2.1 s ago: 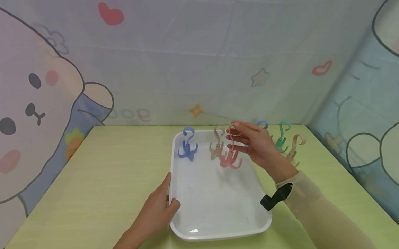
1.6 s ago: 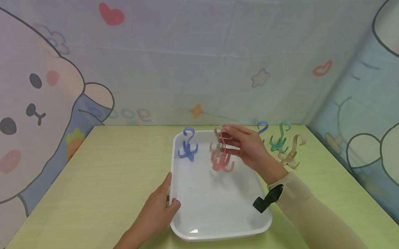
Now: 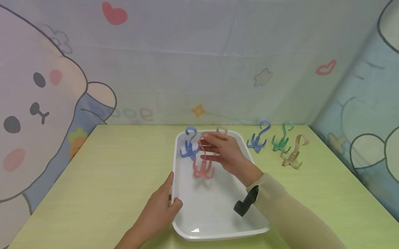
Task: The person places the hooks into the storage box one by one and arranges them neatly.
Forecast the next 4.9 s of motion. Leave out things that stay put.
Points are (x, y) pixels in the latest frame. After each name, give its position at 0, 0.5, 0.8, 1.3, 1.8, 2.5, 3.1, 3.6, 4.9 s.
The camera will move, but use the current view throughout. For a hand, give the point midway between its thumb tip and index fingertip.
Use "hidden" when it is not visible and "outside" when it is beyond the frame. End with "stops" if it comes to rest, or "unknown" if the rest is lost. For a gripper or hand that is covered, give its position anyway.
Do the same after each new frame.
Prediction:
pink plastic hook: (204, 165) (200, 164) (197, 165) (194, 166) (191, 167) stops
right hand: (201, 135) (197, 136) (194, 137) (190, 140) (188, 140) (184, 145) (188, 140) (190, 137) (205, 135)

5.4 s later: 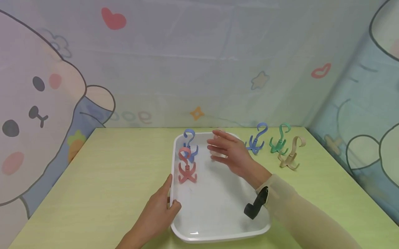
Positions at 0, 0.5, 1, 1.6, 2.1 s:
right hand: (212, 134) (220, 133) (226, 132) (229, 130) (233, 127)

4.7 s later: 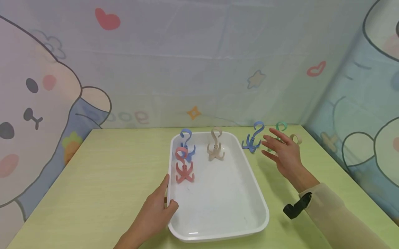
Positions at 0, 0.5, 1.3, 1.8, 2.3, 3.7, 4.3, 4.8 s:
right hand: (263, 132) (268, 134) (276, 138) (281, 139) (287, 140) (296, 141) (294, 140) (293, 138)

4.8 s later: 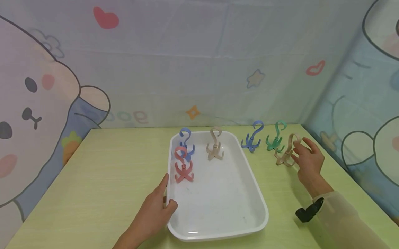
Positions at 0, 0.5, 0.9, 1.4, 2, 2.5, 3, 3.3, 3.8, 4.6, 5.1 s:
beige plastic hook: (288, 152) (288, 152) (288, 152) (285, 153) (280, 154) (278, 155) (276, 153) (274, 151) (273, 152) (269, 151) (267, 149)
right hand: (292, 137) (290, 137) (288, 136) (285, 133) (282, 132) (281, 134) (280, 132) (278, 130) (277, 129) (273, 128) (272, 126)

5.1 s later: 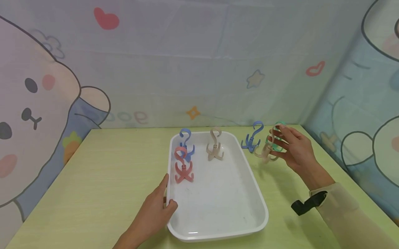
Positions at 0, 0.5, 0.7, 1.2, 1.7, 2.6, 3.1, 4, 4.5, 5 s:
beige plastic hook: (267, 149) (265, 148) (264, 147) (261, 146) (255, 145) (245, 144) (239, 146) (229, 149) (224, 152) (218, 156)
right hand: (272, 127) (270, 125) (268, 125) (264, 124) (259, 121) (248, 119) (243, 120) (232, 124) (228, 127) (220, 132)

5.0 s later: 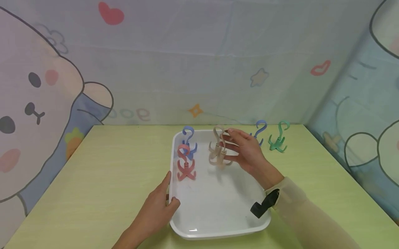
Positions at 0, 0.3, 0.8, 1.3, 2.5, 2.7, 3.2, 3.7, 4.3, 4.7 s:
beige plastic hook: (221, 154) (220, 157) (220, 161) (219, 163) stops
right hand: (224, 131) (222, 133) (219, 136) (217, 138) (216, 140) (217, 140) (221, 136) (226, 133) (232, 130) (234, 126)

